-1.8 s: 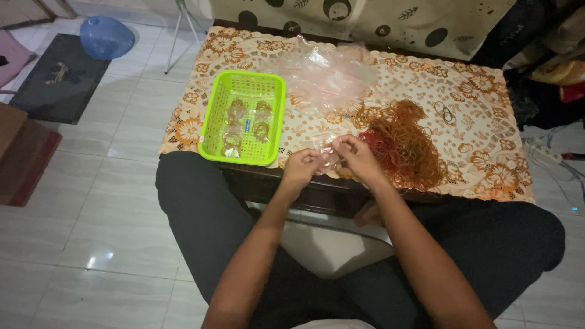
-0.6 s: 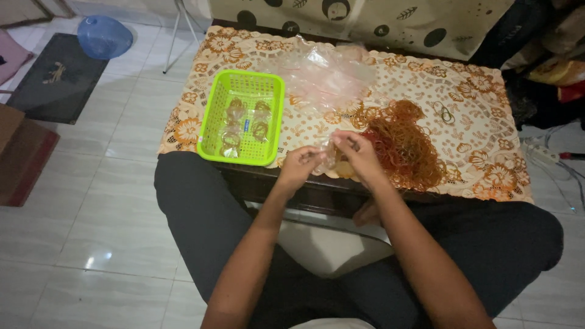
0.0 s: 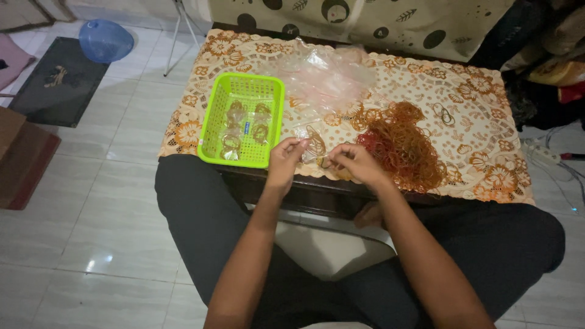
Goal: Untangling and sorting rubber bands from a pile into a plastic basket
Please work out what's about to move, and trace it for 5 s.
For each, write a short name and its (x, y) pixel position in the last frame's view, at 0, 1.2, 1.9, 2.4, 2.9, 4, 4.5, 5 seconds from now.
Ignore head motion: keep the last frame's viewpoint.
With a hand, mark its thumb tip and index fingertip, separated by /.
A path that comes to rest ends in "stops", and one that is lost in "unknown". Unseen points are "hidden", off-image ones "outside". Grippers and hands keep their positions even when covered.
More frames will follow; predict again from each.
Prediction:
small clear plastic bag of rubber bands: (313, 148) (323, 162) (324, 160) (321, 158) (284, 143) (261, 149) stops
left hand: (306, 141)/(304, 141) (320, 154)/(321, 150) (316, 154)/(315, 150) (311, 148)/(312, 145) (277, 132)/(278, 129) (262, 151)/(260, 141) (288, 126)/(286, 122) (319, 110)/(321, 109)
right hand: (330, 157)/(327, 158) (324, 157)/(323, 149) (332, 153)/(331, 149) (332, 151)/(331, 147) (339, 144)/(337, 141) (335, 153)/(331, 153) (335, 148)/(332, 146) (336, 118)/(333, 120)

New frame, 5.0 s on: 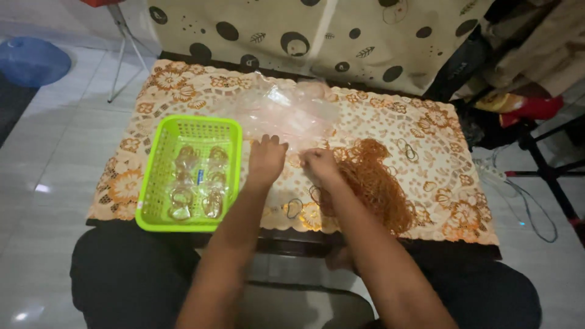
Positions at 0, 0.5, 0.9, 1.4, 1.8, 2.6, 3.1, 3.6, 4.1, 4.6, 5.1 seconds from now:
small clear plastic bag: hidden (301, 143) (308, 175) (303, 206) (286, 198) (294, 198) (280, 210) (278, 220) (281, 221) (292, 218) (291, 215)
left hand: (282, 152)/(283, 151) (293, 147)/(289, 150) (308, 172)/(304, 175) (305, 211)/(300, 214) (282, 212)/(279, 217) (290, 214)/(281, 216) (293, 239)/(285, 189) (296, 235)/(292, 202) (296, 241)/(293, 206) (304, 236)/(298, 205) (312, 224)/(301, 202)
right hand: (300, 158)/(297, 160) (305, 146)/(307, 151) (317, 174)/(315, 171) (312, 206)/(313, 197) (302, 208)/(310, 204) (308, 197)/(317, 198) (303, 208)/(299, 209) (299, 219)/(297, 220) (301, 223)/(301, 224) (305, 207)/(303, 194) (363, 205)/(366, 199)

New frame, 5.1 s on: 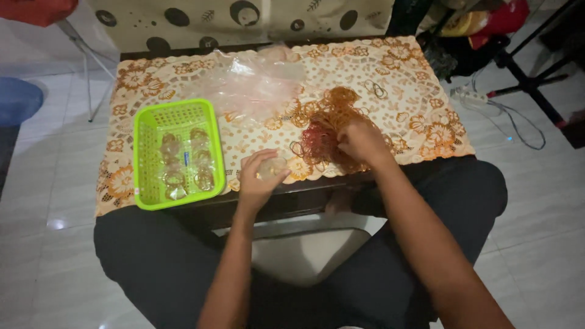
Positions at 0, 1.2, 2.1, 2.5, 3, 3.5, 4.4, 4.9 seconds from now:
small clear plastic bag: (271, 168) (278, 173) (293, 169) (293, 170) (291, 169) (269, 166) stops
tan rubber band: hidden (329, 144) (304, 168) (299, 167) hidden hidden hidden hidden
left hand: (292, 172)/(278, 155) (299, 179)/(286, 161) (308, 178)/(297, 158) (309, 179)/(298, 159) (304, 175)/(289, 155) (287, 164)/(268, 148) stops
right hand: (340, 148)/(342, 142) (332, 149)/(332, 145) (311, 169)/(306, 168) (304, 166)/(300, 163) (305, 156)/(304, 149) (360, 121)/(362, 120) (353, 122)/(354, 124) (357, 120)/(357, 121)

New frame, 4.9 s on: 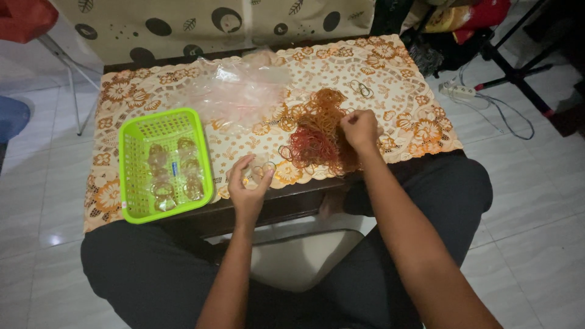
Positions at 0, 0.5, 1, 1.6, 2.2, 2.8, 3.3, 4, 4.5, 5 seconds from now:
small clear plastic bag: (257, 174) (262, 174) (274, 173) (275, 174) (266, 174) stops
tan rubber band: (340, 125) (329, 130) (291, 162) (285, 169) hidden hidden hidden hidden hidden hidden
tan rubber band: hidden hidden hidden hidden hidden hidden (330, 126) (272, 161) (271, 168) hidden
left hand: (273, 172)/(253, 158) (282, 176)/(260, 159) (291, 179)/(269, 158) (293, 180)/(273, 159) (283, 176)/(260, 159) (283, 178)/(260, 160) (281, 183)/(259, 164) (282, 178)/(258, 159) stops
right hand: (343, 121)/(343, 123) (334, 128)/(335, 126) (302, 161)/(301, 159) (286, 168)/(292, 164) (340, 131)/(341, 131) (335, 138)/(339, 139) (335, 122)/(332, 118) (283, 161)/(277, 154) (280, 166)/(278, 161) (294, 151)/(289, 148)

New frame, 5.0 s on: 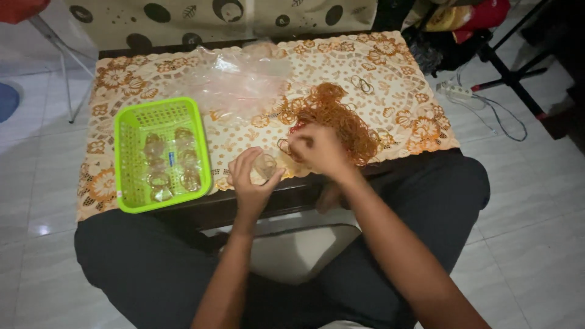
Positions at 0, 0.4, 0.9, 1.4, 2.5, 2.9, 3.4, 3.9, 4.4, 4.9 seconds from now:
tan rubber band: hidden hidden hidden (351, 109) (276, 151) (272, 157) (271, 162) hidden hidden hidden
right hand: (295, 143)/(290, 140) (353, 118)/(354, 112) (348, 121)/(349, 120) (356, 109)/(355, 104) (285, 153)/(281, 148) (281, 155)/(277, 148) (279, 157)/(274, 154) (282, 156)/(277, 151) (291, 161)/(285, 157) (298, 150)/(292, 146)

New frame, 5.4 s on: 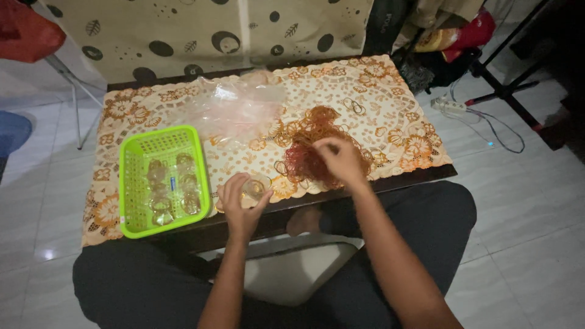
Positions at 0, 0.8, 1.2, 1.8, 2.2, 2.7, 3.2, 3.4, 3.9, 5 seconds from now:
tan rubber band: hidden hidden (329, 148) (296, 157) (267, 174) (269, 182) (264, 184) hidden hidden hidden
left hand: (272, 192)/(250, 179) (275, 194)/(252, 180) (275, 193)/(254, 178) (276, 191)/(257, 179) (276, 191)/(252, 175) (274, 192)/(260, 175) (276, 196)/(263, 178) (273, 191)/(257, 173) (263, 184)/(242, 172) (267, 187)/(245, 174)
right hand: (319, 148)/(315, 146) (329, 147)/(332, 148) (330, 146)/(333, 146) (299, 152)/(299, 148) (273, 171)/(276, 170) (275, 182)/(279, 178) (268, 183)/(268, 180) (270, 176)/(265, 173) (304, 157)/(304, 155) (324, 138)/(320, 141)

